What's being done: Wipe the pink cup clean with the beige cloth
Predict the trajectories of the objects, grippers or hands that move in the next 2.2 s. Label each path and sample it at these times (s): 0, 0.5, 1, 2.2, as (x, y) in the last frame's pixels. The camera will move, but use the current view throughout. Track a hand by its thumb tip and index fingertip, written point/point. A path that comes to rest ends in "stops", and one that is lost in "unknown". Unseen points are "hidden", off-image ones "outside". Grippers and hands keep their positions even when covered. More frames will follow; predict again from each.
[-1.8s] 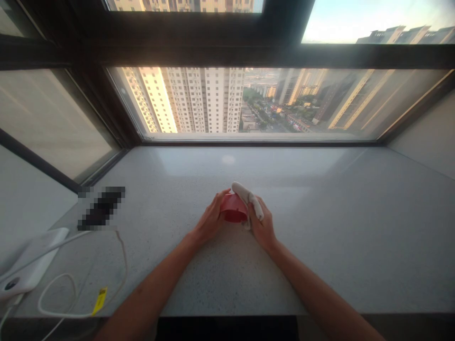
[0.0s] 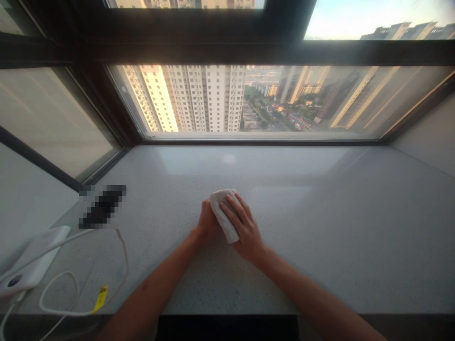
beige cloth: (224, 213) (228, 219) (232, 229) (229, 220)
left hand: (231, 208)/(229, 213) (232, 208)/(235, 200) (234, 208)/(236, 202) unknown
right hand: (232, 227)/(223, 206) (234, 232)/(225, 211) (240, 241)/(226, 219) (239, 233)/(222, 210)

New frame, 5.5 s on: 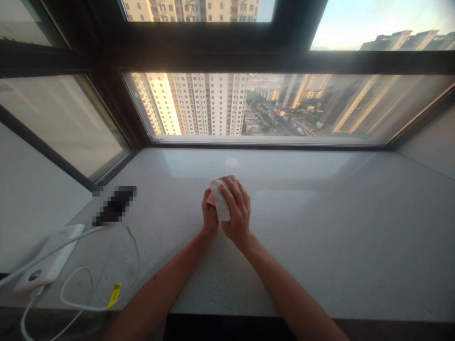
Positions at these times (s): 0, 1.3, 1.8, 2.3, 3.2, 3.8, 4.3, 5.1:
pink cup: (215, 199) (245, 210) (243, 207) (240, 208) (243, 207) (242, 210) (241, 212) (246, 210)
beige cloth: (222, 197) (261, 189) (275, 186) (253, 194) (257, 197) (241, 206) (251, 197) (251, 200)
left hand: (219, 195)/(217, 190) (243, 223)/(242, 202) (244, 217)/(240, 200) (242, 218)/(239, 199) (243, 218)/(240, 199) (244, 220)/(241, 213) (246, 222)/(242, 205) unknown
right hand: (224, 205)/(222, 185) (270, 188)/(260, 183) (266, 200)/(264, 183) (253, 204)/(246, 187) (259, 196)/(249, 198) (241, 221)/(233, 200) (253, 202)/(245, 193) (254, 207)/(246, 193)

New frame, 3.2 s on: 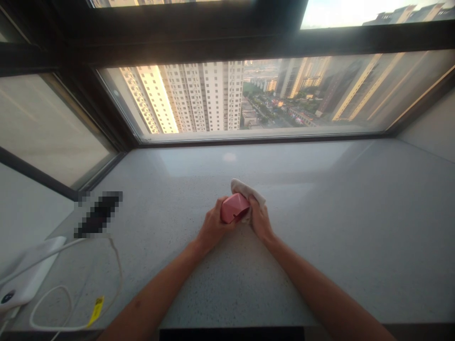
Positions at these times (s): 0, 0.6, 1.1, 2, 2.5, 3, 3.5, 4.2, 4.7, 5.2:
pink cup: (235, 208) (234, 211) (233, 213) (236, 213) (235, 217) (240, 211) (231, 224) (239, 212) (234, 219) (241, 209)
beige cloth: (249, 196) (230, 209) (241, 198) (241, 201) (240, 202) (250, 194) (231, 212) (250, 195) (234, 208) (253, 194)
left hand: (235, 219)/(231, 200) (237, 221)/(234, 213) (237, 224)/(234, 206) unknown
right hand: (250, 196)/(242, 198) (231, 224)/(221, 203) (243, 203)/(235, 194) (245, 209)/(235, 194) (242, 208)/(232, 198) (252, 192)/(243, 195) (234, 224)/(223, 204) (251, 193)/(244, 197) (237, 218)/(226, 202) (254, 191)/(248, 199)

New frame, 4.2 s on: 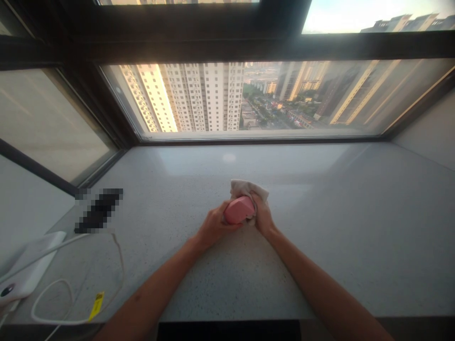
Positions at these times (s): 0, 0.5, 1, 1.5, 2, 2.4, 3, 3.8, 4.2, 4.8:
pink cup: (239, 210) (234, 217) (241, 208) (235, 214) (240, 207) (237, 214) (238, 205) (240, 209) (234, 205) (224, 213)
beige cloth: (250, 193) (234, 205) (252, 192) (235, 202) (251, 191) (241, 200) (252, 192) (249, 190) (246, 197) (264, 190)
left hand: (241, 225)/(236, 205) (242, 227)/(236, 211) (243, 223)/(237, 205) (242, 224)/(235, 210) (244, 222)/(235, 204) (246, 229)/(239, 206) (243, 219)/(234, 201) (242, 222)/(236, 205) (227, 211)/(229, 198) (223, 204)/(226, 197)
right hand: (251, 191)/(244, 196) (237, 216)/(227, 200) (254, 190)/(247, 198) (241, 211)/(229, 198) (253, 188)/(247, 193) (243, 207)/(234, 197) (254, 187)/(249, 192) (251, 189)/(242, 191) (250, 203)/(245, 191) (263, 190)/(257, 189)

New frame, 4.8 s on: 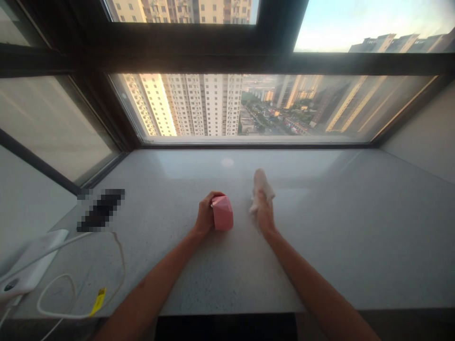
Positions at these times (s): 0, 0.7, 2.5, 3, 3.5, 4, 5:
pink cup: (223, 213) (219, 217) (205, 195) (234, 202) stops
beige cloth: (261, 191) hidden (252, 199) (250, 193) (268, 195) (287, 198) (226, 249)
left hand: (222, 204)/(224, 198) (222, 203)/(221, 201) (198, 192)/(196, 179) (235, 213)/(227, 188) (237, 217)/(226, 191) (237, 215)/(226, 191) (211, 193)/(212, 185)

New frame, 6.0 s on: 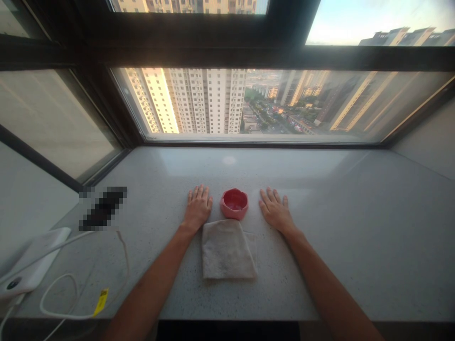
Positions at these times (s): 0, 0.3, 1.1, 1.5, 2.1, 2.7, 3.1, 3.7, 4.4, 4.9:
pink cup: (234, 204) (234, 204) (280, 185) (315, 188) (315, 188) (315, 188) (315, 188) (315, 188) (196, 177) (165, 189)
beige cloth: (228, 251) (228, 251) (228, 251) (228, 251) (353, 228) (357, 232) stops
left hand: (211, 198)/(208, 188) (211, 198)/(208, 188) (211, 198)/(210, 188) (212, 198)/(209, 188) (211, 198)/(209, 188) (210, 198)/(208, 188) (210, 198)/(208, 188) (214, 200)/(213, 190) (241, 227)/(246, 214) (240, 223)/(246, 213)
right hand: (262, 202)/(261, 191) (262, 202)/(261, 191) (269, 188)/(267, 179) (279, 193)/(280, 177) (337, 225)/(340, 213) (257, 196)/(257, 186) (257, 196)/(258, 187) (272, 189)/(273, 180) (187, 182)/(189, 171) (234, 181)/(233, 168)

